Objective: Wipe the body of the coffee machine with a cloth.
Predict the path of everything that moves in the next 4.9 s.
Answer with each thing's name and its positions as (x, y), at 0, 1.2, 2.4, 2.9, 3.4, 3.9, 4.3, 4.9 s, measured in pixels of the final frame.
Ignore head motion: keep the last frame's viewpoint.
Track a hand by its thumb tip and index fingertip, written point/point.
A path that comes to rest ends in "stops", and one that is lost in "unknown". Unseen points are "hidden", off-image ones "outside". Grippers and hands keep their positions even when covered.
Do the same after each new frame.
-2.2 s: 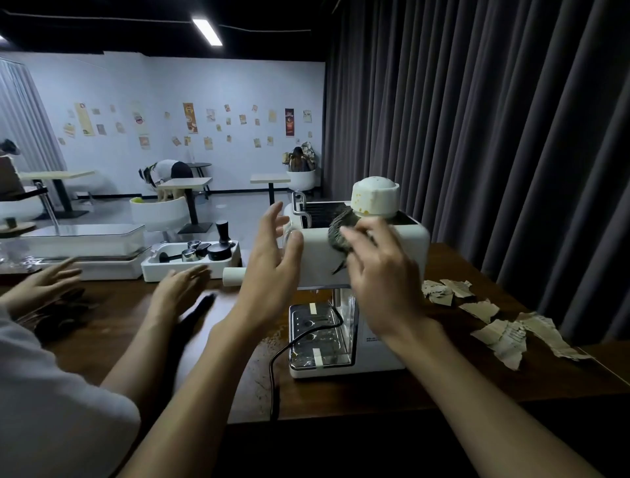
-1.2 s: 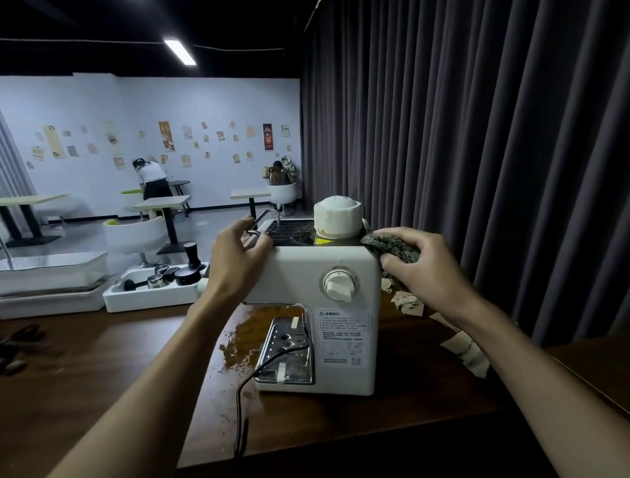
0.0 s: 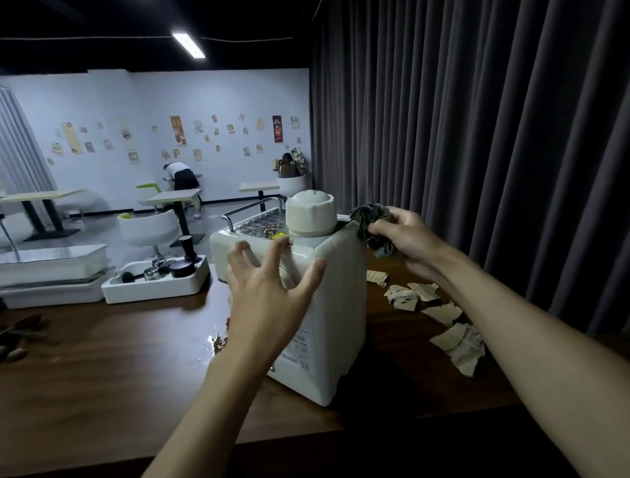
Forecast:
white coffee machine: (307, 296) (326, 309) stops
dark green cloth: (373, 226) (386, 248) (360, 263) (321, 273) (326, 272) (362, 274) (373, 274) (347, 276)
left hand: (322, 262)/(296, 240) (282, 257)/(296, 243) (285, 256)/(296, 245) (287, 255)/(296, 244) (280, 255)/(296, 243) stops
right hand: (367, 229)/(363, 218) (374, 248)/(399, 220) (355, 277)/(357, 249) (313, 285)/(318, 263) (317, 278)/(323, 259) (344, 275)/(369, 259) (365, 269)/(387, 254) (339, 277)/(347, 261)

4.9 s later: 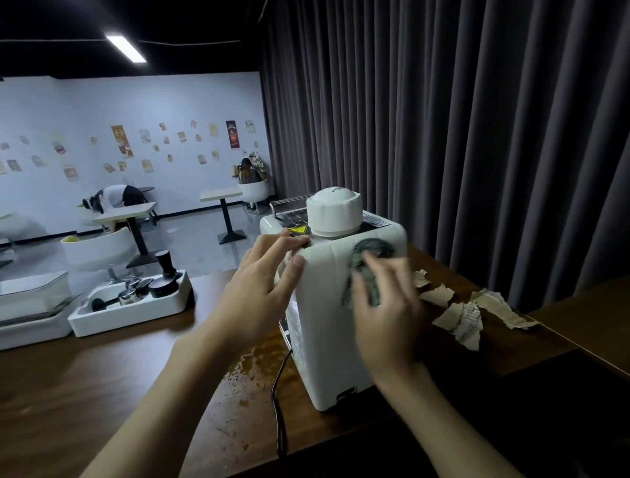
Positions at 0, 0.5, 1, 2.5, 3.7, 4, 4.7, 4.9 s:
dark green cloth: (368, 268) (395, 277) (400, 288) (328, 348) (360, 376) (362, 381) (403, 356) (392, 359)
left hand: (301, 255)/(311, 241) (304, 257)/(312, 241) (315, 267)/(313, 240) stops
right hand: (360, 271)/(366, 253) (389, 278)/(393, 265) (393, 290)/(397, 277) (322, 362)/(321, 349) (357, 387)/(355, 382) (356, 384)/(356, 380) (405, 346)/(422, 342) (393, 350)/(412, 345)

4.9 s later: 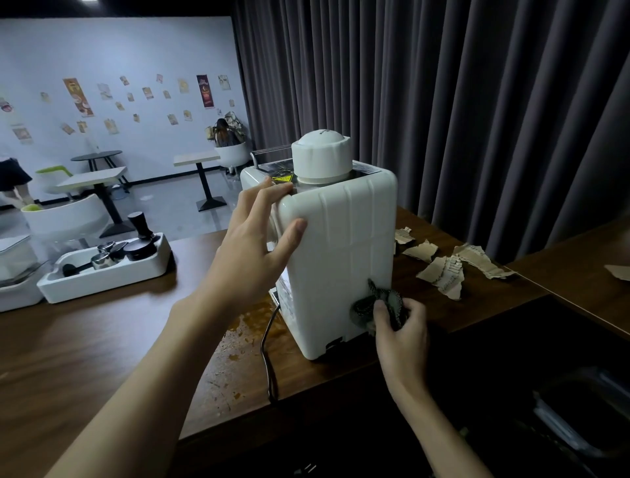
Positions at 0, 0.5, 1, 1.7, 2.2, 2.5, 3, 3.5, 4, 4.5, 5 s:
dark green cloth: (378, 309) (364, 320) (377, 316) (384, 305) (377, 298) (333, 309) (319, 299) (319, 274) (323, 245) (319, 225) (356, 188)
left hand: (303, 219)/(293, 186) (304, 219)/(293, 186) (302, 218)/(294, 187) (304, 220)/(295, 187) (302, 219)/(294, 187) (303, 220)/(295, 187) (303, 219)/(297, 186) (304, 219)/(296, 185) (303, 219)/(299, 187) (301, 223)/(299, 185) (308, 239)/(297, 186)
right hand: (379, 300)/(397, 295) (355, 331)/(365, 309) (363, 321)/(376, 299) (377, 302)/(396, 289) (371, 299)/(383, 283) (325, 320)/(337, 297) (312, 312)/(322, 290) (319, 286)/(323, 262) (325, 259)/(325, 233) (325, 237)/(322, 213) (358, 189)/(357, 163)

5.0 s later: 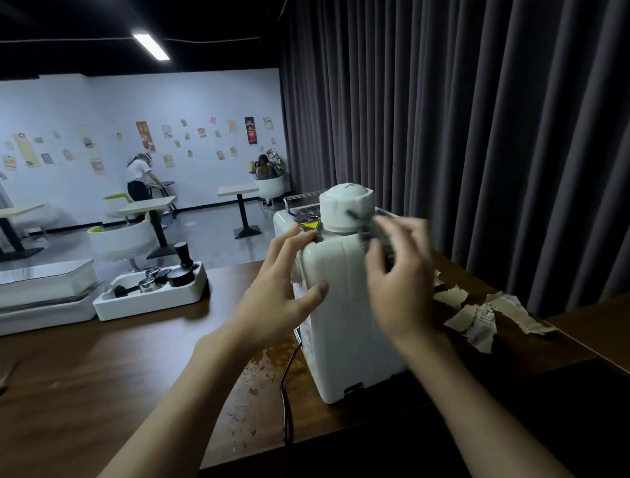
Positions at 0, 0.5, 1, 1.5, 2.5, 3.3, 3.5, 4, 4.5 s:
white coffee machine: (348, 298) (357, 295) (336, 294) (335, 291) (360, 302) stops
dark green cloth: (377, 239) (411, 235) (369, 183) (363, 189) (418, 209) (432, 234) (431, 240) (428, 247) (434, 244)
left hand: (329, 284)/(322, 234) (352, 262)/(305, 203) (368, 217)/(316, 177) (352, 214)/(316, 187) (335, 256)/(304, 201) (336, 243)/(308, 189) (337, 240)/(309, 192) (338, 244)/(310, 195) (331, 251)/(310, 196)
right hand: (379, 239)/(379, 215) (404, 224)/(406, 206) (366, 174)/(363, 161) (356, 178)/(352, 172) (410, 190)/(403, 178) (419, 247)/(432, 213) (422, 257)/(427, 226) (427, 262)/(432, 238) (429, 257)/(436, 233)

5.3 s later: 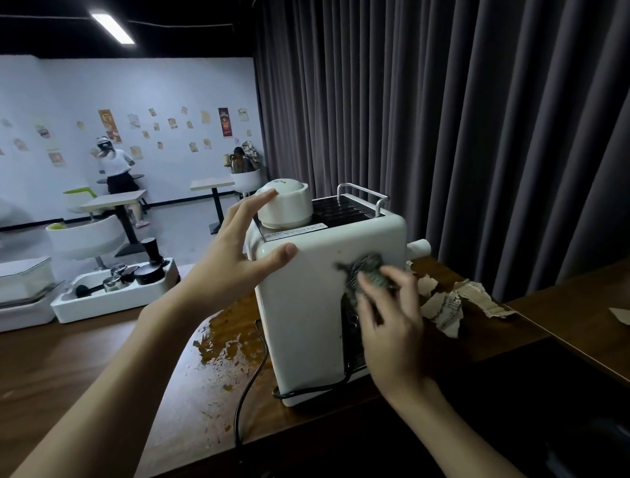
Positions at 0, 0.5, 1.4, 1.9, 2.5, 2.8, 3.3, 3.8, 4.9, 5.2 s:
dark green cloth: (364, 276) (376, 247) (303, 265) (342, 263) (348, 259) (290, 288) (298, 299) (312, 309) (303, 375) (329, 418)
left hand: (296, 246)/(277, 186) (295, 249)/(277, 188) (268, 232)/(272, 188) (269, 230)/(273, 188) (267, 228)/(273, 187) (268, 231)/(273, 189) (276, 239)/(270, 187) (287, 247)/(269, 188) stops
right hand: (364, 293)/(365, 271) (373, 259)/(376, 237) (300, 279)/(298, 257) (342, 277)/(347, 251) (344, 268)/(351, 245) (285, 301)/(284, 275) (297, 310)/(298, 288) (310, 322)/(311, 301) (299, 391)/(295, 375) (321, 421)/(332, 410)

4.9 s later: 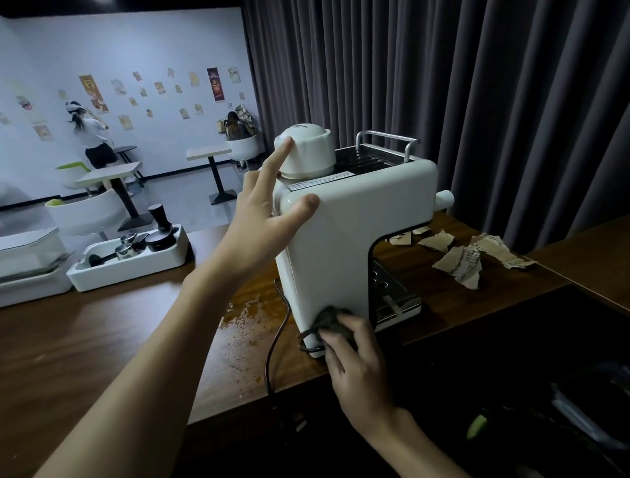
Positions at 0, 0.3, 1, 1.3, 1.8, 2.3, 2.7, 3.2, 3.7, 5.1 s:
dark green cloth: (330, 327) (357, 366) (370, 341) (421, 314) (362, 315) (337, 299) (327, 275) (326, 244) (349, 207) (373, 154)
left hand: (316, 192)/(290, 136) (317, 191)/(292, 136) (315, 192)/(289, 137) (317, 192)/(291, 137) (315, 191)/(290, 138) (313, 194)/(290, 137) (312, 194)/(289, 137) (296, 177)/(292, 135) (296, 179)/(291, 135) (322, 153)/(289, 117)
right hand: (326, 343)/(322, 328) (349, 370)/(360, 359) (363, 335)/(372, 330) (421, 305)/(429, 297) (349, 331)/(354, 313) (329, 311)/(331, 295) (320, 286)/(321, 269) (323, 250)/(322, 235) (345, 217)/(343, 196) (364, 148)/(361, 134)

